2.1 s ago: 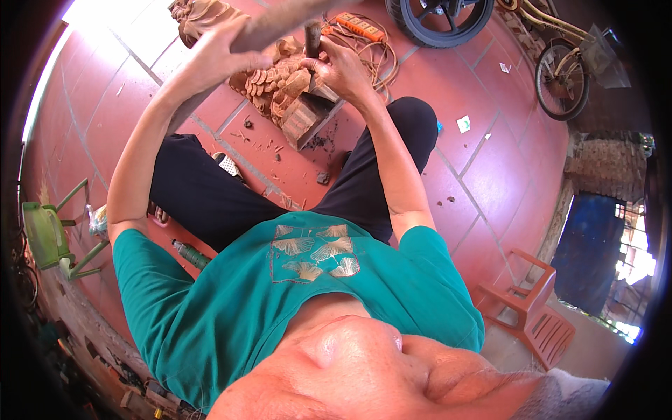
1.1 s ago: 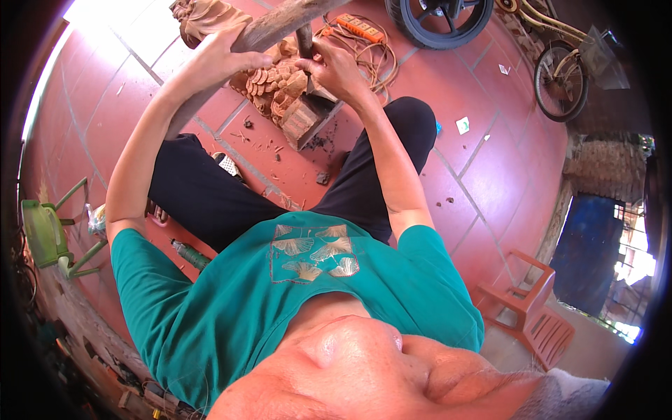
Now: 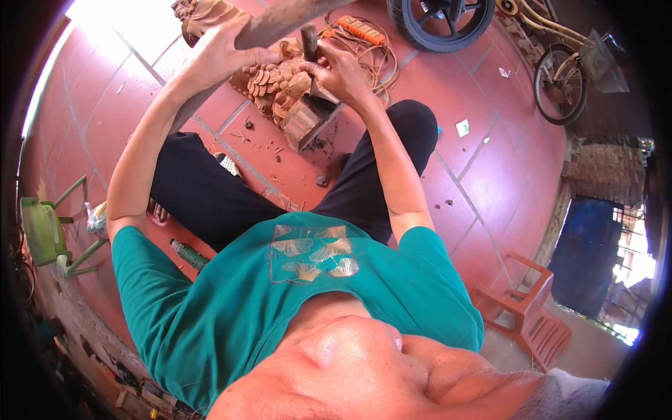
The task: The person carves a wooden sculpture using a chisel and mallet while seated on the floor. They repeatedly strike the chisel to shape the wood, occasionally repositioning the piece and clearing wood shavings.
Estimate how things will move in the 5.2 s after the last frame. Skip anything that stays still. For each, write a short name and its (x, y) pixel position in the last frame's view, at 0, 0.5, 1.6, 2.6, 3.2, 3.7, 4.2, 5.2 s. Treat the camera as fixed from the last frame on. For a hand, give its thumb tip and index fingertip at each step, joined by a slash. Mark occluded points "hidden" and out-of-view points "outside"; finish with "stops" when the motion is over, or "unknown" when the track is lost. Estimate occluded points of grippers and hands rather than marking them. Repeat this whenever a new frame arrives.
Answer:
long wooden mallet stick: (250, 38) (249, 41) (254, 37) (258, 40) outside outside (264, 3) (281, 11)
wood-handled chisel: (311, 59) (316, 56) (327, 54) (319, 45) (296, 40) (290, 42) (302, 52) (332, 69)
left hand: (271, 53)/(254, 22) (272, 60)/(259, 30) (279, 57)/(264, 33) (261, 62)/(260, 45) outside outside (276, 14)/(270, 13) (294, 20)/(284, 20)
right hand: (301, 66)/(311, 55) (308, 62)/(316, 50) (315, 59)/(325, 52) (301, 57)/(314, 47) (286, 52)/(298, 41) (282, 55)/(295, 42) (293, 65)/(304, 53) (318, 78)/(320, 74)

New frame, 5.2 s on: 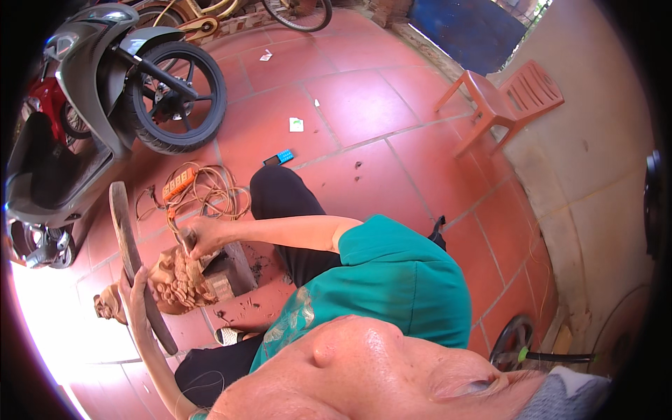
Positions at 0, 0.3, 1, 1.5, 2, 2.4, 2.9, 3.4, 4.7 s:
long wooden mallet stick: (133, 269) (132, 274) (134, 283) (138, 279) (138, 281) (141, 290) (145, 290) (150, 289) (144, 313)
wood-handled chisel: (191, 244) (206, 249) (206, 256) (218, 262) (220, 261) (238, 268) (232, 263) (232, 260) (172, 254)
left hand: (141, 265)/(141, 267) (141, 267)/(141, 271) (140, 276)/(141, 281) (144, 270)/(145, 276) (146, 277)/(145, 279) (146, 276)/(145, 279) (152, 274)/(148, 273) (157, 274)/(155, 275) (145, 291)/(143, 290)
right hand: (194, 258)/(192, 255) (206, 259)/(206, 258) (209, 263)/(210, 262) (213, 274)/(206, 269) (218, 272)/(213, 268) (230, 272)/(223, 271) (228, 268)/(219, 266) (224, 267)/(218, 264) (176, 266)/(175, 255)

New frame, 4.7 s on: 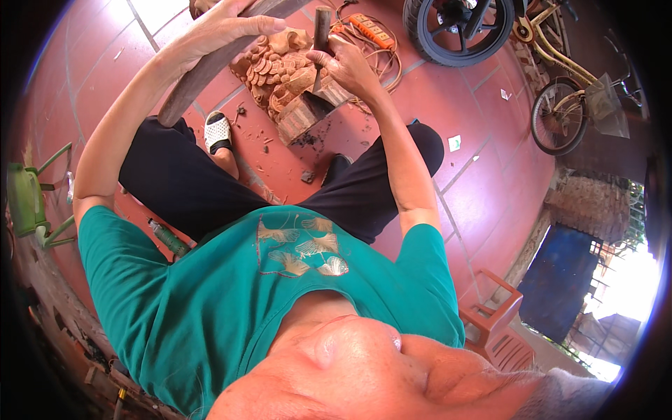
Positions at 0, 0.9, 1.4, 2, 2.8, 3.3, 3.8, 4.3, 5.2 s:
long wooden mallet stick: (242, 29) (237, 25) (237, 23) (238, 26) (237, 34) (233, 26) (232, 23) (225, 19) (241, 25)
left hand: (283, 27)/(270, 20) (280, 23)/(267, 15) (277, 20)/(264, 15) (276, 24)/(265, 13) (266, 41)/(256, 19) (271, 22)/(263, 6) (277, 12)/outside (269, 8)/outside (277, 22)/(268, 9)

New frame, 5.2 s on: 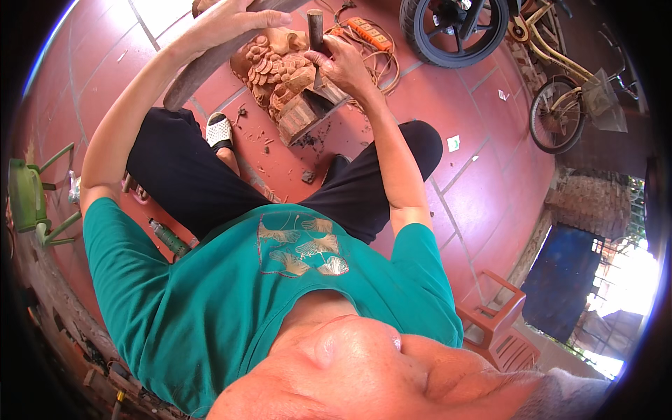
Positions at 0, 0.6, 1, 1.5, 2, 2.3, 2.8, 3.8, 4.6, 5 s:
long wooden mallet stick: (244, 25) (229, 20) (237, 24) (247, 20) (247, 13) (244, 14) (158, 19) (151, 13) stops
wood-handled chisel: (316, 49) (316, 49) (325, 47) (323, 51) (321, 48) (325, 48) (391, 56) (401, 59) stops
left hand: (278, 21)/(269, 10) (272, 4)/outside (274, 24)/(271, 2) (294, 16)/outside (293, 13)/outside (276, 21)/(257, 5) outside outside outside outside
right hand: (304, 55)/(316, 46) (305, 53)/(315, 46) (313, 50)/(325, 44) (311, 55)/(323, 49) (311, 55)/(319, 49) (315, 54)/(326, 49) (392, 50)/(389, 46) (401, 56)/(396, 50) stops

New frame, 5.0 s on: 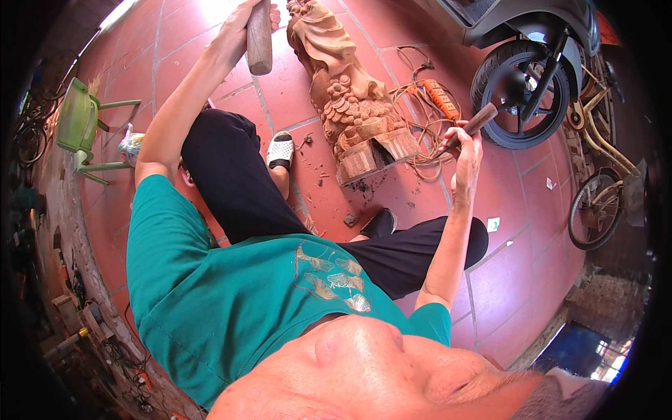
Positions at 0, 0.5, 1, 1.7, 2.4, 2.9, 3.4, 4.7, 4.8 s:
long wooden mallet stick: (259, 19) (259, 20) (253, 18) (261, 21) (278, 23) (320, 20) (373, 49) (383, 87) (385, 80)
wood-handled chisel: (463, 131) (463, 131) (463, 129) (453, 125) (452, 121) (439, 118) (430, 115) stops
left hand: outside/(271, 2) outside/(273, 2) outside/(277, 8) outside/(286, 9) (306, 2)/(306, 12) (339, 29)/(333, 21) (396, 73)/(391, 39) (385, 111)/(390, 75) (394, 111)/(393, 62)
right hand: (462, 128)/(457, 123) (462, 128)/(457, 122) (458, 127)/(456, 120) (445, 119)/(449, 118) (444, 115)/(452, 112) (430, 115)/(443, 118) (417, 117)/(431, 115) (410, 121)/(421, 112) (414, 123)/(424, 115)

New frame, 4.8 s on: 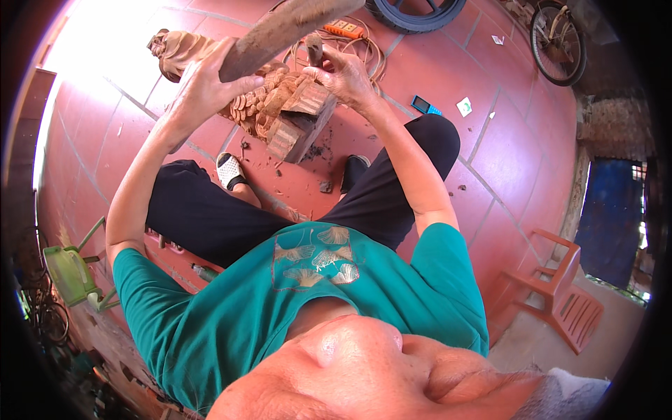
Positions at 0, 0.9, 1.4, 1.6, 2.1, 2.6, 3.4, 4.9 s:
long wooden mallet stick: (239, 61) (237, 58) (249, 70) (235, 60) (238, 59) (239, 62) (243, 60) (240, 71)
wood-handled chisel: (315, 59) (317, 58) (313, 64) (311, 63) (329, 55) (324, 55) (317, 61) (318, 64)
left hand: (264, 81)/(239, 39) (268, 83)/(229, 37) (265, 92)/(246, 60) (267, 77)/(239, 41) (267, 81)/(232, 35) (269, 89)/(235, 37) (272, 84)/(240, 37) (272, 87)/(247, 46)
right hand: (305, 71)/(310, 57) (306, 72)/(315, 57) (303, 75)/(310, 57) (304, 75)/(309, 57) (318, 68)/(324, 54) (312, 66)/(321, 53) (307, 75)/(313, 58) (308, 78)/(315, 57)

